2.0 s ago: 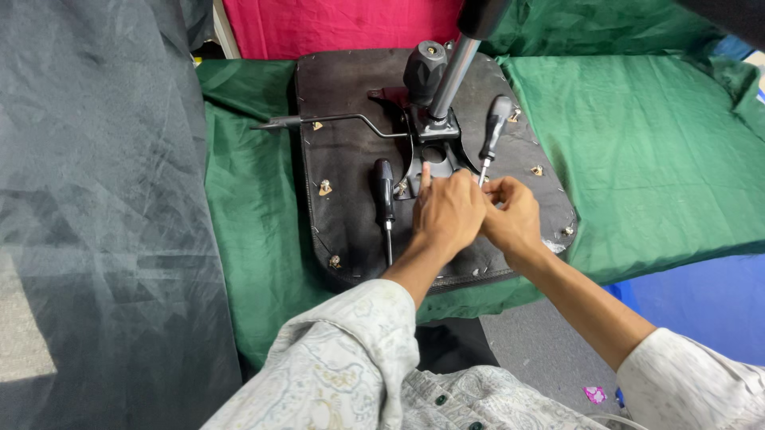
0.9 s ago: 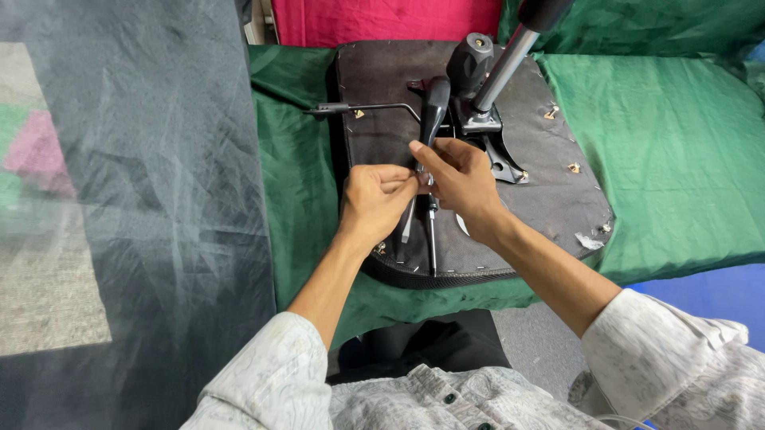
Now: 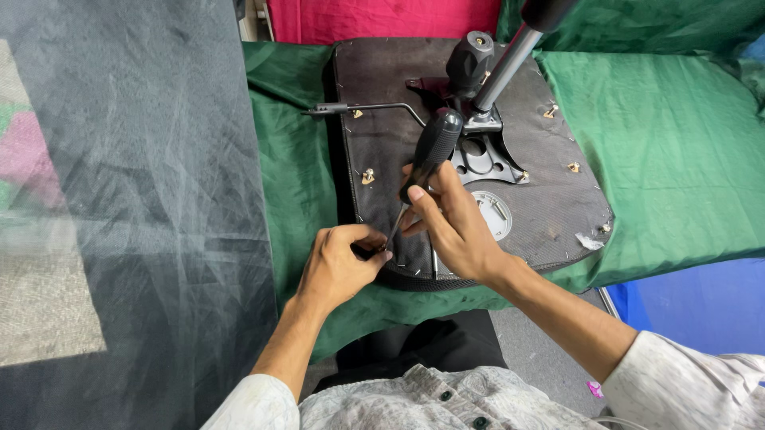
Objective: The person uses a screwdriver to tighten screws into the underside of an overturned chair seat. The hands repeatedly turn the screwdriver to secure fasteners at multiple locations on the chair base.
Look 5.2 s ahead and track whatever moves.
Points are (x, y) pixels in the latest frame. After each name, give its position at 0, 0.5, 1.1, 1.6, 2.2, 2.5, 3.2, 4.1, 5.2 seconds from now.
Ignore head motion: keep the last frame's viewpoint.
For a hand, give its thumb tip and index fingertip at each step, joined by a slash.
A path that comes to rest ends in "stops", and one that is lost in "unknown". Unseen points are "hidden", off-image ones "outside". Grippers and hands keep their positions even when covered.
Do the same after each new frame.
black-handled screwdriver: (423, 170) (431, 182) (430, 188) (418, 183) (410, 187) (405, 186) (409, 183) (418, 182) (397, 175)
right hand: (413, 192)/(407, 172) (421, 204)/(414, 179) (413, 215)/(414, 194) (407, 212)/(405, 193) (393, 222)/(397, 188) (386, 220)/(393, 183) (393, 215)/(381, 197) (384, 217)/(399, 200) (376, 214)/(377, 195)

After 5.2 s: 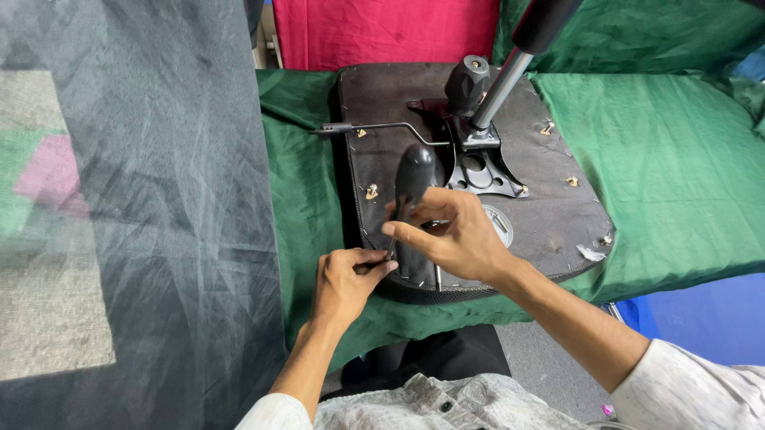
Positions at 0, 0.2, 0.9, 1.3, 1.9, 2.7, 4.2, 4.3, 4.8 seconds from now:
black-handled screwdriver: (409, 193) (411, 187) (426, 186) (425, 191) (427, 195) (438, 207) (432, 207) (438, 205) (413, 194)
right hand: (390, 230)/(390, 212) (396, 223)/(393, 202) (406, 215)/(401, 193) (410, 221)/(398, 195) (402, 227)/(414, 209) (398, 237)/(417, 222) (396, 230)/(408, 223) (399, 233)/(413, 221) (397, 225)/(386, 205)

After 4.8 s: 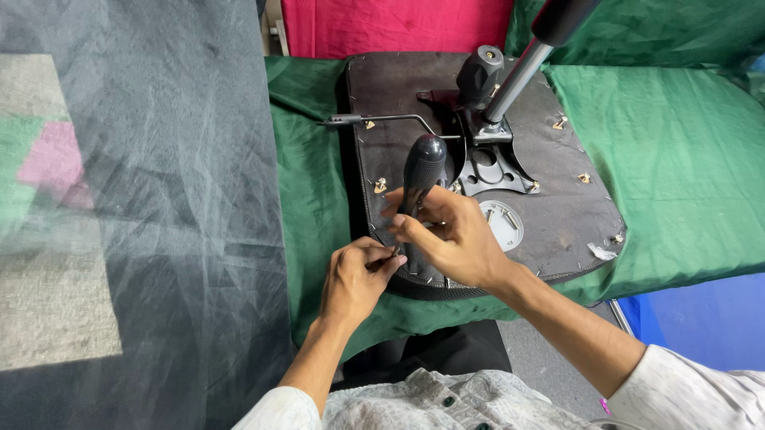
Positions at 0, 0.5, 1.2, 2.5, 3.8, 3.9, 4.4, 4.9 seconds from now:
black-handled screwdriver: (417, 186) (405, 201) (422, 191) (433, 185) (436, 186) (432, 189) (424, 189) (425, 183)
right hand: (399, 219)/(389, 198) (386, 234)/(396, 220) (404, 221)/(403, 199) (409, 213)/(418, 192) (416, 218)/(418, 192) (415, 220)/(419, 192) (396, 222)/(410, 193) (406, 216)/(406, 201)

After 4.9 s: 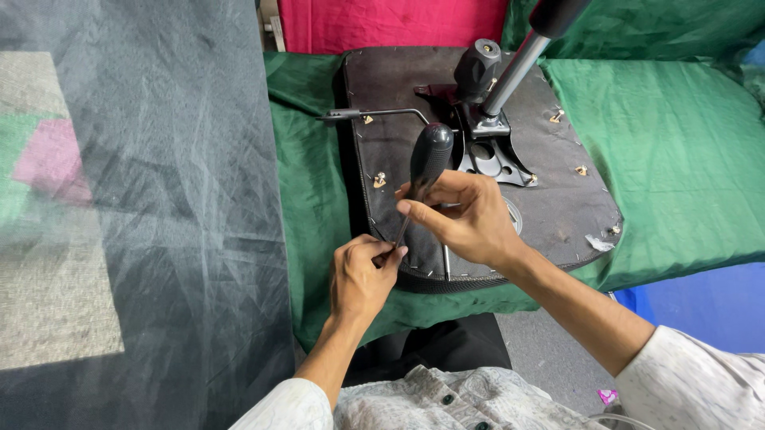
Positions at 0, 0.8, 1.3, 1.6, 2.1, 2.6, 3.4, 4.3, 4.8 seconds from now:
black-handled screwdriver: (423, 177) (433, 174) (435, 174) (435, 172) (424, 172) (426, 179) (426, 181) (426, 195) (417, 184)
right hand: (405, 210)/(404, 195) (427, 200)/(410, 174) (427, 198)/(416, 170) (427, 197)/(415, 174) (409, 208)/(400, 193) (404, 214)/(418, 207) (390, 212)/(404, 199) (390, 228)/(407, 230) (385, 207)/(412, 208)

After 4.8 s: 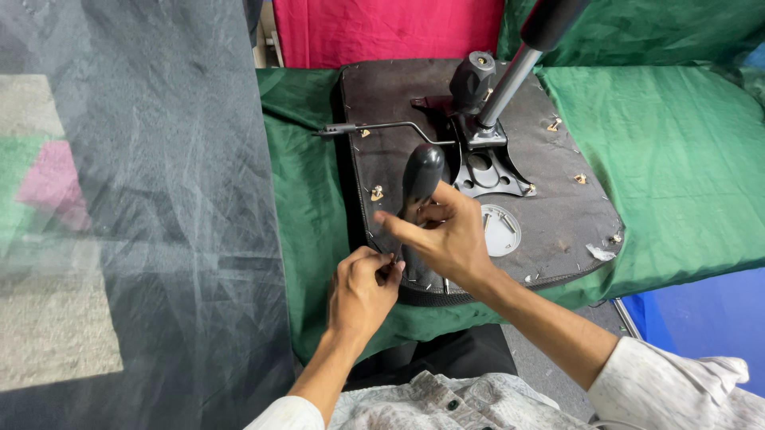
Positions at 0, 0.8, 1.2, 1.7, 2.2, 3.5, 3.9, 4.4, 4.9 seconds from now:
black-handled screwdriver: (416, 195) (423, 136) (419, 135) (406, 137) (412, 141) (394, 146) (404, 146) (391, 143) (381, 154)
small metal screw: (377, 191) (374, 203) (375, 204) (377, 205) (378, 207) hidden hidden hidden hidden
left hand: (402, 262)/(391, 256) (385, 205)/(373, 192) (387, 203)/(376, 197) (383, 198)/(378, 200) (383, 210)/(366, 199) (387, 211)/(371, 207) (386, 210)/(371, 207) (389, 210)/(373, 210) (388, 209)/(377, 204)
right hand: (384, 218)/(412, 219) (389, 146)/(406, 152) (380, 149)/(409, 157) (374, 151)/(399, 147) (385, 156)/(404, 144) (375, 172)/(381, 154) (367, 173)/(393, 160) (380, 173)/(373, 157) (362, 184)/(375, 167)

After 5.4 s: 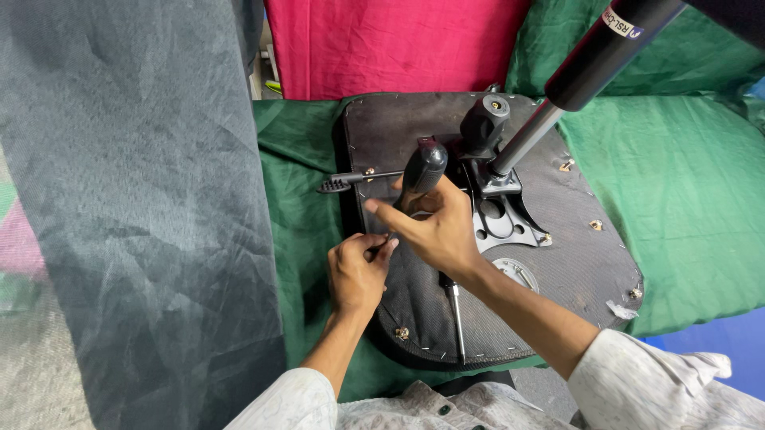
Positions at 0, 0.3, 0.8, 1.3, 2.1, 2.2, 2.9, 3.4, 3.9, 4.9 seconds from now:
black-handled screwdriver: (414, 188) (415, 179) (431, 169) (436, 180) (420, 180) (414, 180) (424, 189) (432, 174) (428, 179) (414, 186)
right hand: (377, 208)/(399, 190) (399, 200)/(399, 189) (413, 185)/(409, 176) (429, 195)/(418, 183) (408, 202)/(395, 194) (402, 204)/(392, 192) (393, 210)/(406, 203) (410, 185)/(414, 175) (406, 192)/(409, 183) (396, 214)/(404, 188)

